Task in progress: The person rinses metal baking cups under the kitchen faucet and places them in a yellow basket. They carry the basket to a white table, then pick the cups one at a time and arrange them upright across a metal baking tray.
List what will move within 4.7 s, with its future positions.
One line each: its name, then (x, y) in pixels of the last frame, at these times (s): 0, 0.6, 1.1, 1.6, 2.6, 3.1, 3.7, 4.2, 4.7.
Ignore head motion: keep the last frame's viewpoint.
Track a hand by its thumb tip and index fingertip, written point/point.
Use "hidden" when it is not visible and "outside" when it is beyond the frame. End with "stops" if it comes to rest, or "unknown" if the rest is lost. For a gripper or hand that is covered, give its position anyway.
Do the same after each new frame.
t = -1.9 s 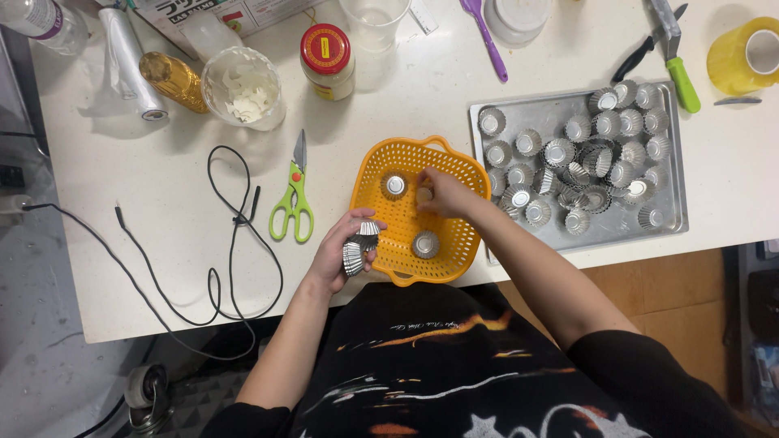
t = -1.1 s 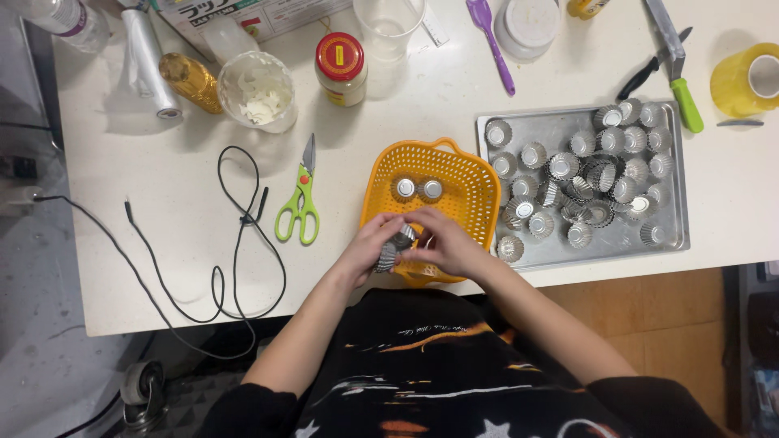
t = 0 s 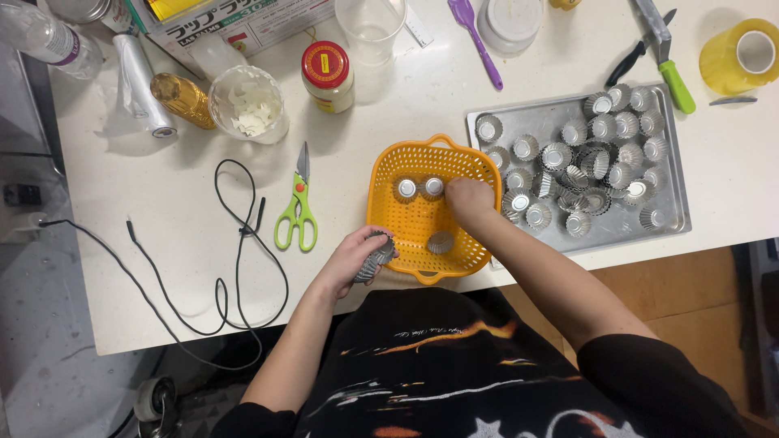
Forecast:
stack of fluted metal baking cups: (374, 257) (374, 252) (385, 261) (370, 266) (366, 240) (368, 242) stops
fluted metal baking cup: (439, 242) (439, 242) hidden hidden (434, 217) (429, 232) (426, 232) (456, 241) (438, 238)
left hand: (383, 235)/(390, 236) (378, 234)/(388, 230) (395, 234)/(407, 230) (378, 235)/(388, 225) (370, 236)/(372, 218) (370, 237)/(375, 222) stops
right hand: (458, 196)/(459, 192) (447, 216)/(449, 192) (409, 232)/(405, 224) (406, 238)/(403, 223) (433, 222)/(433, 209) (435, 247)/(429, 223) (432, 248)/(430, 218) (464, 257)/(462, 226) (444, 249)/(442, 226)

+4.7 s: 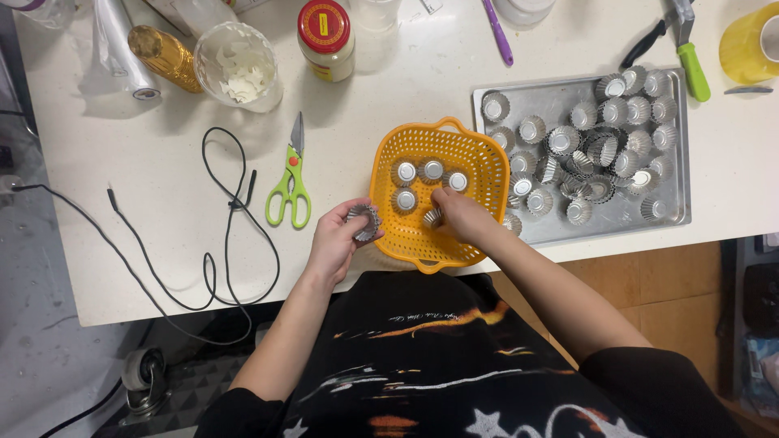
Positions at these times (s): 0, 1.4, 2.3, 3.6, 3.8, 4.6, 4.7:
stack of fluted metal baking cups: (362, 223) (406, 220) (397, 214) (408, 231) (414, 243) (381, 226) (382, 225)
fluted metal baking cup: (433, 218) (435, 193) stops
fluted metal baking cup: hidden hidden (433, 208) (420, 219) stops
fluted metal baking cup: hidden hidden hidden hidden (429, 243) (450, 219) (452, 216)
left hand: (365, 217)/(372, 203) (409, 219)/(415, 203) (402, 223)/(406, 206) (408, 238)/(412, 228) (418, 238)/(426, 241) (369, 199)/(394, 213) (370, 198)/(394, 212)
right hand: (439, 229)/(438, 205) (408, 242)/(409, 202) (435, 229)/(435, 198) (415, 264)/(412, 216) (416, 262)/(415, 225) (447, 227)/(449, 218) (449, 220)/(450, 213)

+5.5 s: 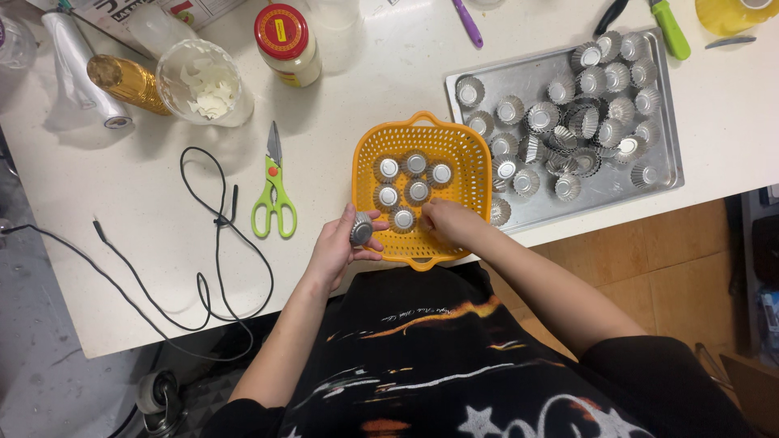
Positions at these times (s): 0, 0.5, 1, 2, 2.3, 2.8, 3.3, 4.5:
stack of fluted metal baking cups: (362, 230) (397, 232) (451, 201) (455, 195) stops
stack of fluted metal baking cups: hidden hidden hidden hidden (574, 118) (563, 116) (513, 167) (403, 233)
left hand: (348, 202)/(377, 213) (383, 204)/(413, 224) (374, 207)/(395, 212) (389, 212)/(404, 212) (454, 195)/(460, 189) (495, 202)/(494, 194) (485, 168)/(505, 154) (398, 223)/(411, 214)
right hand: (428, 230)/(431, 222) (401, 255)/(393, 214) (459, 208)/(452, 190) (457, 207)/(459, 188) (555, 157)/(577, 126) (555, 134)/(559, 97) (517, 188)/(516, 154) (418, 249)/(402, 212)

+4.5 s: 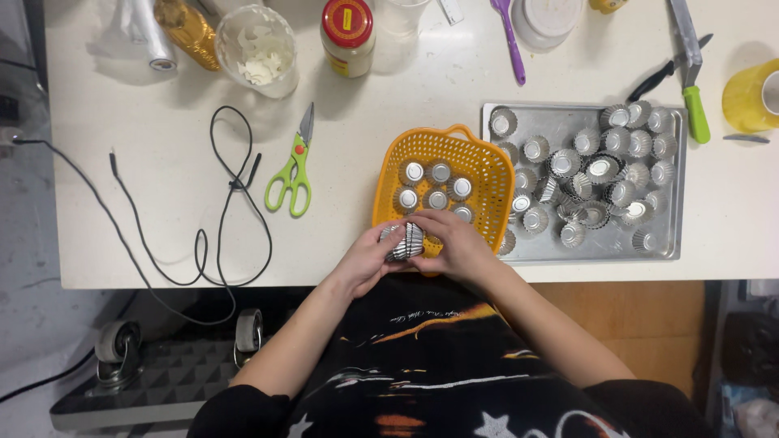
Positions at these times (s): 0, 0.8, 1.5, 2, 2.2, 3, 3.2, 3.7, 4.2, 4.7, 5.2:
stack of fluted metal baking cups: (403, 240) (373, 219) (409, 239) (392, 234) (393, 235) (393, 231) (371, 220) (387, 226) (406, 236) (394, 233) (421, 243)
fluted metal baking cup: hidden hidden (433, 233) (450, 185) stops
fluted metal baking cup: hidden hidden hidden hidden hidden (439, 214) (420, 214) (421, 207) stops
fluted metal baking cup: hidden hidden hidden hidden hidden hidden hidden hidden (435, 233) (450, 214) (448, 211)
left hand: (400, 230)/(413, 224) (373, 210)/(384, 201) (412, 221)/(425, 221) (385, 216)/(403, 217) (385, 216)/(405, 217) (392, 213)/(401, 214) (367, 203)/(378, 203) (382, 210)/(394, 211) (415, 227)/(421, 225) (404, 224)/(411, 220) (426, 230)/(435, 230)
right hand: (414, 260)/(407, 220) (431, 202)/(428, 167) (429, 258)/(430, 218) (446, 208)/(451, 173) (444, 205)/(451, 169) (424, 238)/(433, 197) (419, 235)/(423, 199) (421, 230)/(425, 203) (425, 256)/(430, 214) (442, 232)/(455, 196) (422, 266)/(417, 222)

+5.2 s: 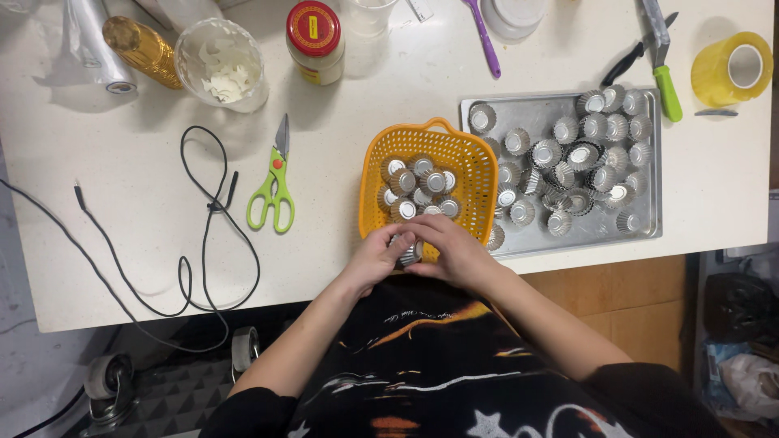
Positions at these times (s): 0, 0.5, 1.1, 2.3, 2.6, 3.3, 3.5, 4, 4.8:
stack of fluted metal baking cups: (407, 249) (377, 240) (389, 241) (449, 207) (449, 207) (449, 207) (449, 207) hidden hidden
fluted metal baking cup: hidden hidden hidden (532, 182) (525, 181) (510, 178) (504, 175) (502, 197) (386, 195)
fluted metal baking cup: hidden hidden hidden hidden hidden (569, 151) (560, 151) (528, 201) (415, 189)
left hand: (411, 234)/(421, 232) (374, 218)/(388, 221) (382, 217)/(398, 223) (365, 215)/(384, 218) (372, 215)/(387, 217) (503, 198)/(498, 168) (497, 192)/(488, 171) (505, 203)/(499, 204) (365, 248)/(361, 236)
right hand: (410, 272)/(401, 228) (431, 218)/(433, 184) (410, 255)/(408, 207) (457, 178)/(460, 166) (557, 190)/(561, 184) (560, 154)/(584, 127) (551, 151)/(569, 121) (511, 226)/(512, 188) (408, 203)/(408, 174)

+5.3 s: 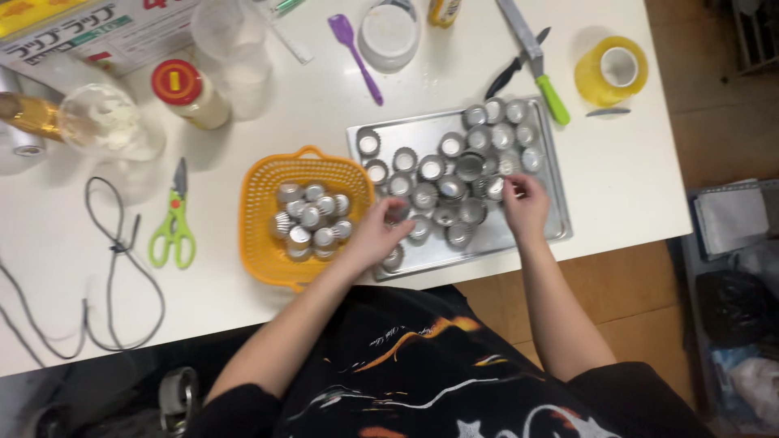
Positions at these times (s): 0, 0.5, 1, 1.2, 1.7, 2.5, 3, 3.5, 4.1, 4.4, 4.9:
fluted metal baking cup: hidden (485, 155) (507, 140) (454, 175) (298, 239) (301, 242) stops
stack of fluted metal baking cups: hidden (431, 173) (414, 184) (367, 222) (268, 277) (270, 262) (273, 265) (308, 279) (271, 264) (268, 263) (323, 262)
fluted metal baking cup: hidden hidden hidden hidden hidden hidden hidden hidden (362, 183) (358, 194) (352, 196)
left hand: (412, 224)/(403, 205) (423, 183)/(433, 162) (426, 191)/(413, 176) (370, 223)/(372, 212) (262, 277)/(271, 261) (270, 266)/(275, 249) (272, 269)/(277, 251) (307, 285)/(317, 266) (273, 259)/(290, 253) (266, 258)/(285, 250) (312, 255)/(332, 254)
right hand: (501, 172)/(505, 168) (474, 167)/(468, 146) (514, 129)/(516, 123) (461, 162)/(468, 156) (314, 241)/(304, 230) (315, 254)/(321, 247) (321, 248)/(324, 240) (304, 299)/(292, 263) (368, 185)/(369, 177) (370, 204)/(367, 194) (318, 281)/(304, 249)

